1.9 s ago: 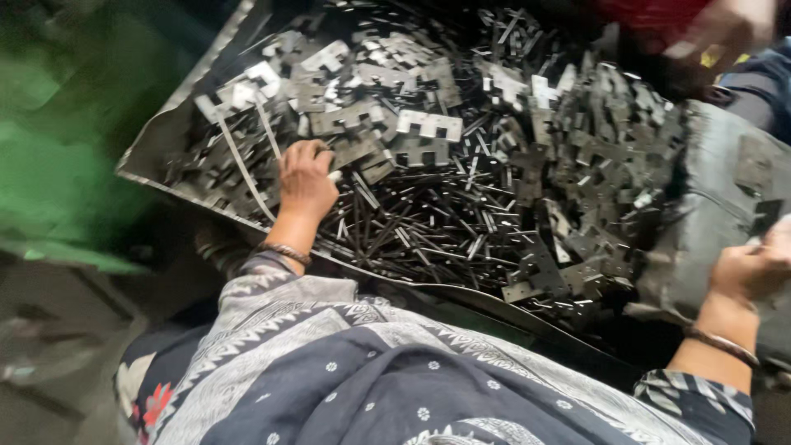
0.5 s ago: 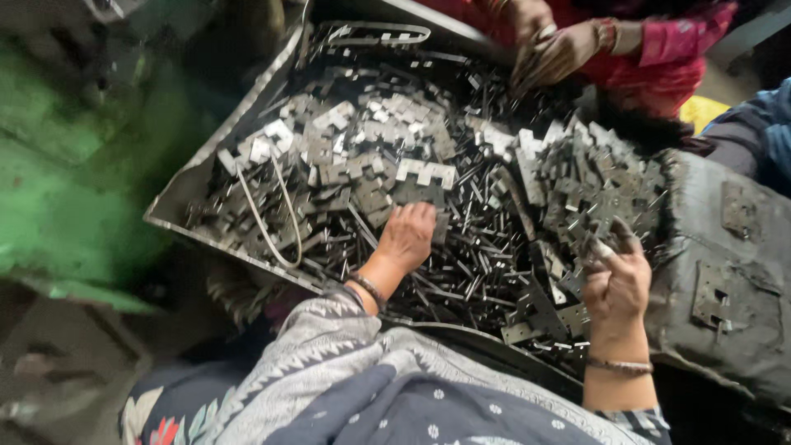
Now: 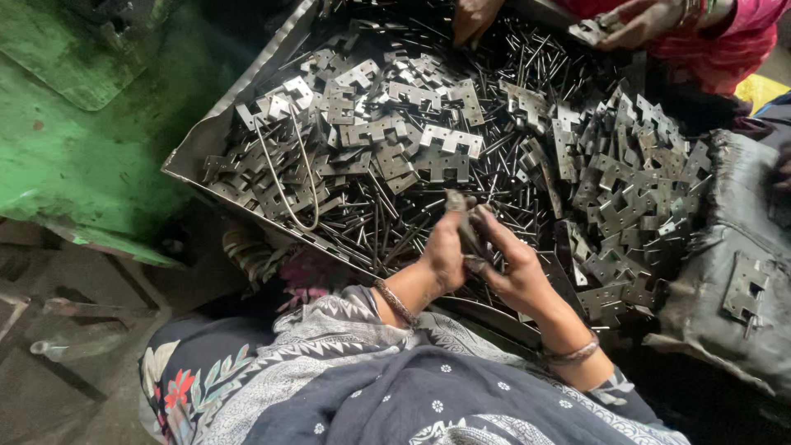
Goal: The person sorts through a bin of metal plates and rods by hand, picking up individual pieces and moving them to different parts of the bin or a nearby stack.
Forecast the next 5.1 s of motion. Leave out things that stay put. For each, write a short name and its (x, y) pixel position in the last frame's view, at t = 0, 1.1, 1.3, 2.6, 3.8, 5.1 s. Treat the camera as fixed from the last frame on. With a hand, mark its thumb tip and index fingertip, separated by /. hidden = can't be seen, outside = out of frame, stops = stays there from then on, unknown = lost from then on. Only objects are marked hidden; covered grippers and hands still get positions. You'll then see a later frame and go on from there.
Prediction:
notched steel hinge plate: (465, 225) (707, 288) hidden hidden hidden hidden
notched steel hinge plate: hidden hidden (447, 174) (455, 221) outside outside
notched steel hinge plate: hidden hidden hidden hidden (387, 162) (400, 210)
left hand: (457, 197)/(482, 207) (457, 237)/(442, 226) (408, 176)/(415, 178) (447, 217)/(468, 222) (394, 190)/(388, 149) (415, 192)/(420, 187)
right hand: (486, 249)/(488, 205) (552, 182)/(569, 154) (544, 167)/(551, 155) (456, 265)/(457, 213) (589, 219)/(598, 188) (528, 231)/(527, 202)

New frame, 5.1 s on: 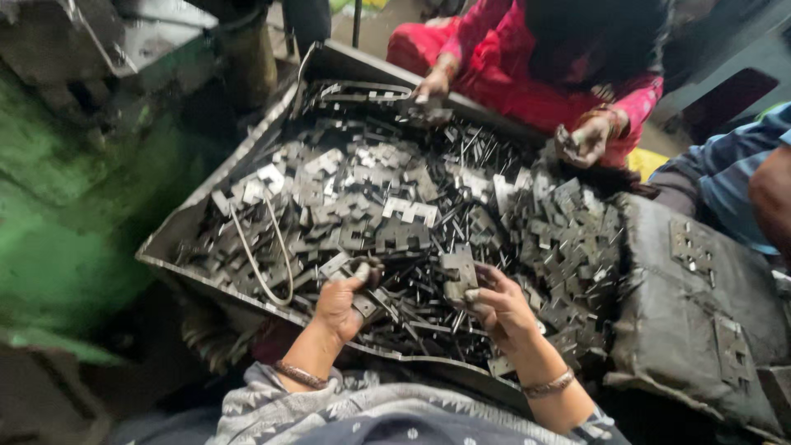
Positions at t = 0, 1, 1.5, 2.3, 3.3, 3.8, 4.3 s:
notched steel hinge plate: (352, 284) (377, 283) (371, 281) (370, 299) (460, 276) (673, 298) (636, 323)
notched steel hinge plate: (459, 276) (399, 285) (382, 283) (380, 298) (469, 275) (686, 303) (642, 325)
left hand: (365, 266)/(370, 261) (377, 266)/(393, 270) (363, 279)/(377, 269) (364, 284)/(389, 274) (279, 243)/(296, 220) (327, 243)/(344, 222) (363, 282)/(380, 256)
right hand: (470, 295)/(467, 268) (413, 299)/(409, 268) (385, 288)/(380, 269) (389, 329)/(382, 330) (481, 295)/(473, 270) (651, 320)/(658, 304) (536, 298)/(541, 282)

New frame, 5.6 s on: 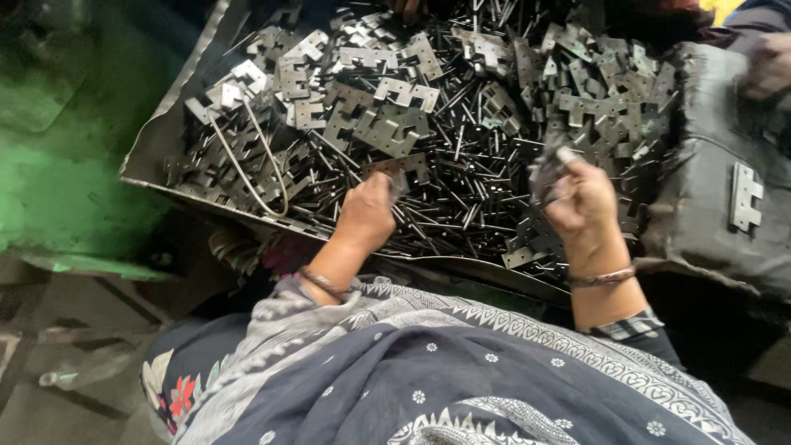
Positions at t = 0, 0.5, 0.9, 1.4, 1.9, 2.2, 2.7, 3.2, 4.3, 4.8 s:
notched steel hinge plate: (398, 171) (426, 191) (776, 162) (773, 202) (773, 202) (773, 202) hidden hidden hidden hidden
notched steel hinge plate: (550, 171) (435, 202) (782, 165) (790, 209) (790, 209) (790, 209) hidden hidden hidden hidden
notched steel hinge plate: hidden hidden (425, 180) (407, 187) (408, 148) (449, 201) (437, 198) (629, 142) (773, 202) (773, 202)
notched steel hinge plate: hidden hidden hidden hidden (576, 151) (580, 163) (466, 182) (657, 142) outside outside
notched steel hinge plate: hidden hidden hidden hidden hidden hidden hidden hidden (406, 175) (350, 166)
notched steel hinge plate: hidden hidden hidden hidden hidden hidden hidden hidden (596, 118) (525, 145)
left hand: (382, 200)/(386, 187) (415, 190)/(440, 178) (419, 195)/(406, 156) (410, 185)/(409, 176) (413, 162)/(420, 150) (439, 189)/(442, 184) (426, 169)/(450, 165) (424, 181)/(417, 136) (403, 183)/(401, 180) (380, 142)/(387, 141)
right hand: (564, 150)/(551, 149) (444, 237)/(438, 182) (740, 178)/(755, 160) (612, 158)/(615, 131) (582, 160)/(574, 141) (589, 169)/(587, 154) (477, 201)/(477, 157) (643, 183)/(633, 162) (617, 124)/(614, 113) (540, 151)/(538, 119)

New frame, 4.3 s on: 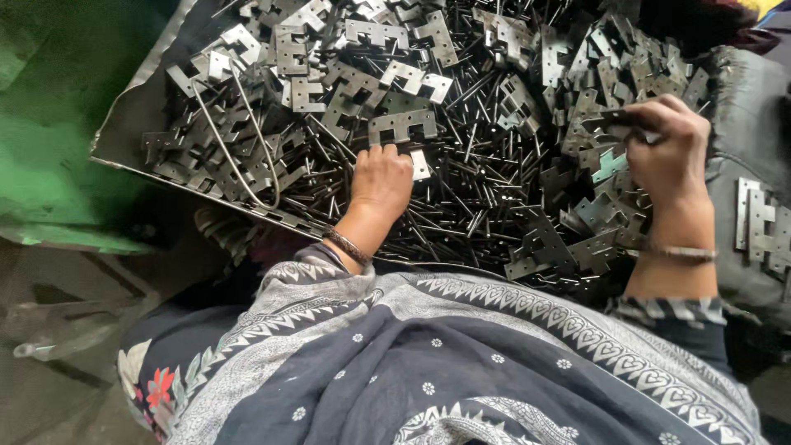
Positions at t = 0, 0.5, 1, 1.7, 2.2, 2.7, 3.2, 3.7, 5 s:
notched steel hinge plate: (412, 164) (358, 151) (482, 160) outside (769, 218) (769, 218) hidden hidden hidden
notched steel hinge plate: (614, 121) (552, 145) (495, 165) outside (783, 224) (783, 224) hidden hidden hidden
notched steel hinge plate: (403, 125) (403, 125) (403, 125) (368, 118) (337, 112) (422, 155) (422, 181) (495, 173) (759, 214)
notched steel hinge plate: hidden hidden hidden hidden hidden (613, 139) (518, 171) (506, 172) (790, 221)
left hand: (402, 171)/(400, 167) (384, 126)/(390, 126) (443, 179)/(442, 155) (408, 159)/(417, 140) (338, 105)/(343, 84) (412, 151)/(418, 145) (427, 155)/(443, 147) (377, 116)/(345, 100) (329, 111)/(328, 89)
right hand: (625, 128)/(623, 116) (551, 150)/(551, 116) (489, 193)/(484, 153) outside (573, 167)/(574, 123) (593, 144)/(602, 118) (531, 197)/(532, 161) (510, 193)/(514, 151) (578, 169)/(587, 148)

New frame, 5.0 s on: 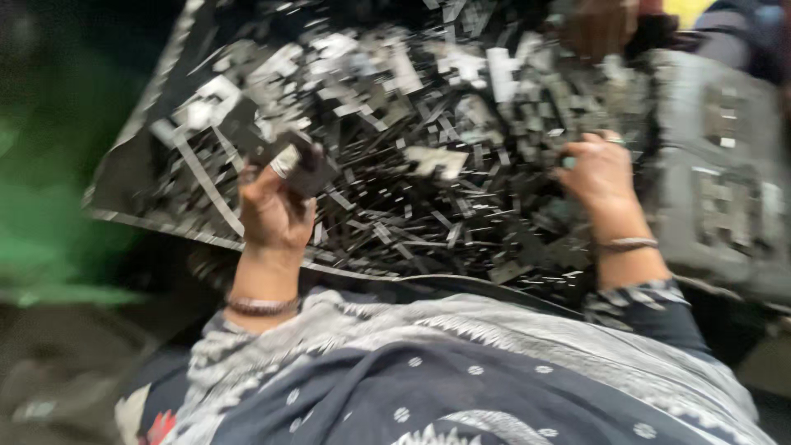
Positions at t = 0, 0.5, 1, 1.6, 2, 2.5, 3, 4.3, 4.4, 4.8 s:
notched steel hinge plate: (274, 146) (364, 164) (319, 183) (579, 202) outside (789, 220) hidden hidden hidden hidden
notched steel hinge plate: hidden (551, 165) (507, 184) (601, 214) outside outside hidden hidden hidden hidden
notched steel hinge plate: hidden hidden hidden hidden hidden (434, 180) (351, 147) (518, 193) (570, 185) outside
left hand: (289, 157)/(286, 137) (365, 163)/(369, 157) (340, 153)/(346, 141) (493, 205)/(487, 162) (437, 168)/(456, 147) (391, 176)/(397, 149) (373, 155)/(372, 137) (328, 209)/(321, 203) (300, 227)/(295, 213) (372, 195)/(377, 189)
right hand: (562, 176)/(567, 154) (583, 168)/(598, 142) (531, 198)/(532, 172) (584, 225)/(583, 184) outside (631, 168)/(636, 131) (571, 154)/(573, 135) (545, 212)/(529, 185) (574, 204)/(563, 178) (769, 209)/(783, 178)

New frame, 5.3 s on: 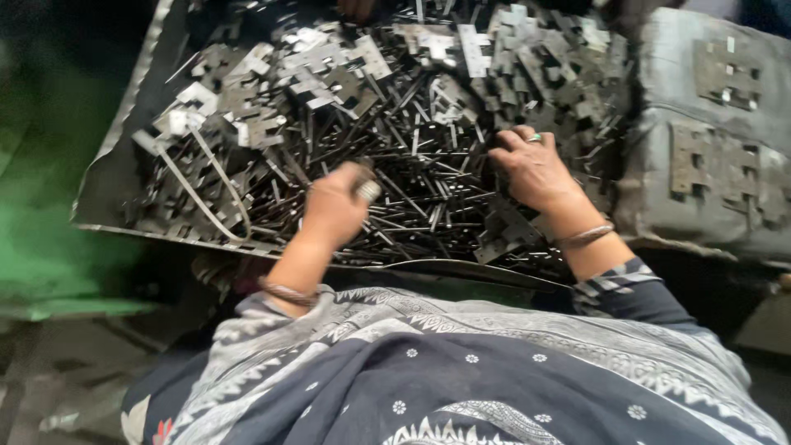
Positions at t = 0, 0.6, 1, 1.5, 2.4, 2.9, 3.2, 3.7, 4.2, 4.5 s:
U-shaped metal wire: (208, 189) (208, 189) (208, 189) (208, 189) (208, 189) (208, 189) (225, 172) (340, 163) (336, 130) (271, 112)
notched steel hinge plate: (363, 180) (366, 185) (327, 197) (346, 210) outside outside hidden hidden hidden hidden
notched steel hinge plate: hidden (565, 162) (489, 184) (355, 217) outside outside hidden hidden hidden hidden
left hand: (367, 188)/(364, 180) (372, 195)/(366, 186) (345, 176)/(353, 167) (376, 193)/(388, 190) (283, 189)/(278, 179) (299, 204)/(286, 183) (284, 206)/(244, 176) (383, 227)/(354, 196) (323, 287)/(314, 263) (271, 296)/(265, 283)
right hand: (513, 173)/(489, 156) (550, 173)/(549, 151) (492, 193)/(484, 185) (405, 227)/(386, 186) outside (579, 120)/(577, 81) (555, 115)/(549, 70) (365, 186)/(351, 171) (335, 155)/(322, 137) (291, 149)/(272, 101)

